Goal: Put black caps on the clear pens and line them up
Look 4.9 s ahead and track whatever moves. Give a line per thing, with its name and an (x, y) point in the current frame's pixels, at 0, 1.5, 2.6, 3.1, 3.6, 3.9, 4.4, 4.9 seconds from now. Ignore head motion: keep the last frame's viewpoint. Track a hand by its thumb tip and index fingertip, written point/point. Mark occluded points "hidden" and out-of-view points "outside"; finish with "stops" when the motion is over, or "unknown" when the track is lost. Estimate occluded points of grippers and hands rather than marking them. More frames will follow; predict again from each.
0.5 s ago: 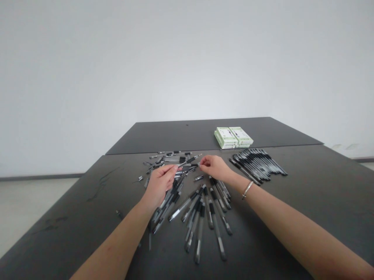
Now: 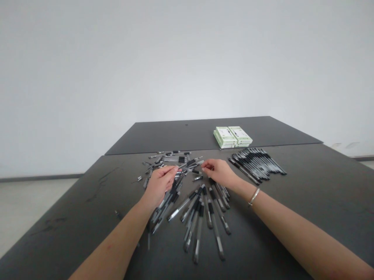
clear pen with black grip: (185, 163) (193, 175) stops
small silver pen tip: (202, 167) (212, 172) stops
left hand: (180, 169)/(181, 172) (187, 176)/(190, 179) (188, 179)/(191, 177) (187, 178)/(191, 179) stops
right hand: (204, 169)/(202, 170) (211, 174)/(209, 171) (211, 173)/(209, 172) (212, 174)/(211, 170) (212, 174)/(210, 172) (212, 173)/(213, 182) (212, 175)/(210, 173) (212, 176)/(210, 172)

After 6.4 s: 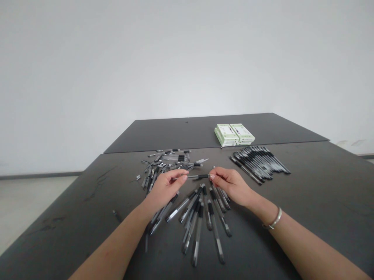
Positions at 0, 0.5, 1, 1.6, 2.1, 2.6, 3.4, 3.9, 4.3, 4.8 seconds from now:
clear pen with black grip: (192, 177) (194, 175) (194, 174) (185, 166) (184, 166) (187, 167) (191, 171) (193, 172) (193, 173) (196, 174)
small silver pen tip: (210, 176) hidden hidden (202, 164) (202, 164) (204, 167) hidden hidden hidden hidden
black and clear pen cap: (197, 179) (197, 179) (197, 179) (197, 179) (198, 175) (218, 170) (214, 172) (215, 171) (215, 172) (218, 174)
left hand: (185, 176)/(189, 175) (183, 173)/(184, 175) (182, 173)/(185, 174) (174, 166)/(175, 168) (174, 165)/(175, 167) (175, 166)/(176, 168) (178, 169)/(180, 171) (180, 170)/(183, 172) (181, 171)/(184, 172) (183, 172)/(187, 174)
right hand: (210, 176)/(213, 185) (211, 174)/(214, 184) (211, 173)/(216, 183) (203, 176)/(198, 176) (202, 177)/(200, 176) (214, 174)/(215, 170) (215, 174)/(214, 170) (213, 175)/(213, 171) (213, 175)/(213, 172) (210, 178)/(210, 174)

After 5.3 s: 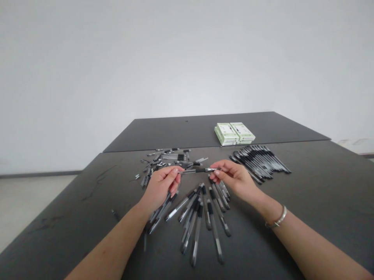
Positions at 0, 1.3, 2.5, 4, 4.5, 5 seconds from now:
clear pen with black grip: (193, 171) (192, 170) (176, 161) (162, 152) (153, 148) (153, 148)
small silver pen tip: hidden hidden (193, 158) (177, 144) (169, 138) (168, 137)
left hand: (180, 170)/(184, 171) (181, 172)/(184, 171) (170, 163)/(171, 164) (155, 157)/(156, 157) (147, 154)/(148, 154) (147, 154)/(148, 154)
right hand: (214, 172)/(212, 169) (211, 174)/(211, 168) (209, 172)/(207, 173) (168, 185)/(163, 188) (174, 180)/(169, 181) unknown

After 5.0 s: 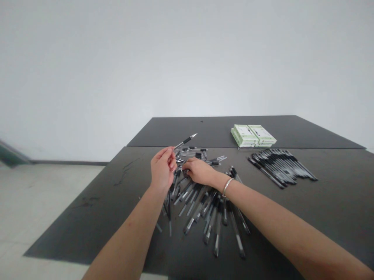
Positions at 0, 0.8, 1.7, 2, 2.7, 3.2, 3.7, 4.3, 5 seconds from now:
clear pen with black grip: (181, 144) (184, 146) (214, 167) (217, 168) (220, 171) (220, 171) (219, 169) (235, 171) (258, 175)
black and clear pen cap: hidden (191, 167) (238, 170) (241, 171) (240, 174) (240, 173) (237, 170) (248, 163) (249, 156)
left hand: (175, 149)/(175, 150) (178, 151)/(178, 151) (201, 165)/(202, 166) (203, 167)/(204, 168) (205, 169)/(207, 170) (205, 169)/(207, 170) (202, 165)/(204, 167) (219, 183)/(217, 187) (206, 173)/(208, 174)

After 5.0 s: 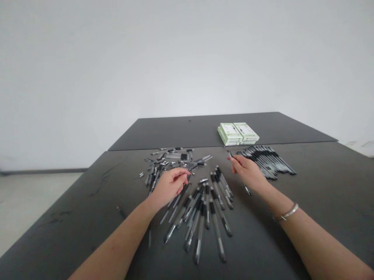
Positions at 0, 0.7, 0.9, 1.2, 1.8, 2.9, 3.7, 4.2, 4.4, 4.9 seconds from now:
clear pen barrel with black grip: hidden hidden hidden hidden hidden hidden (196, 184) (191, 170) (189, 166) (186, 166)
clear pen barrel with black grip: (217, 232) (217, 232) (217, 232) (217, 232) (217, 232) (227, 226) (198, 257) (192, 244) (197, 225) (208, 203)
left hand: (188, 176)/(191, 176) (184, 172)/(187, 172) (183, 172)/(186, 172) (184, 171)/(186, 171) (189, 185)/(191, 185) (181, 175)/(184, 175) (194, 184)/(197, 186) (184, 171)/(188, 175) (182, 168)/(186, 173) (180, 166)/(184, 170)
right hand: (231, 159)/(229, 167) (239, 169)/(242, 169) (239, 168)/(242, 169) (239, 167)/(240, 167) (212, 185)/(204, 187) (206, 198)/(204, 197) (207, 182)/(205, 178) (197, 248)/(197, 245) (203, 230)/(202, 231) (208, 201)/(211, 201)

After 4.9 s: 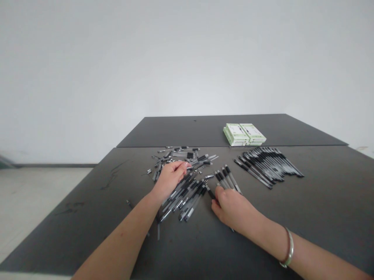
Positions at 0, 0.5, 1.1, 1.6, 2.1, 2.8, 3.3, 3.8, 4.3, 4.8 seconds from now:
clear pen barrel with black grip: (195, 164) (194, 165) (194, 166) (196, 163) (195, 160) (193, 163) (194, 165) (194, 165) (200, 169) (204, 169)
clear pen barrel with black grip: (215, 201) (214, 186) hidden hidden hidden (223, 194) stops
thin black ink refill: hidden hidden hidden hidden (202, 187) (237, 164) (238, 160) (238, 160) (242, 163) (240, 164)
left hand: (189, 163)/(192, 168) (189, 164)/(191, 167) (190, 163)/(192, 166) (191, 164)/(192, 167) (189, 162)/(191, 164) (189, 162)/(190, 165) (192, 164)/(192, 168) (191, 164)/(192, 168) (195, 169)/(199, 171) (197, 171)/(199, 172)
right hand: (215, 199)/(218, 199) (214, 182)/(216, 183) (196, 198)/(195, 198) (194, 200)/(199, 201) (205, 190)/(203, 189) (229, 165)/(225, 162) (238, 157)/(229, 159) (239, 157)/(230, 160) (228, 165)/(222, 166) (226, 166)/(221, 166)

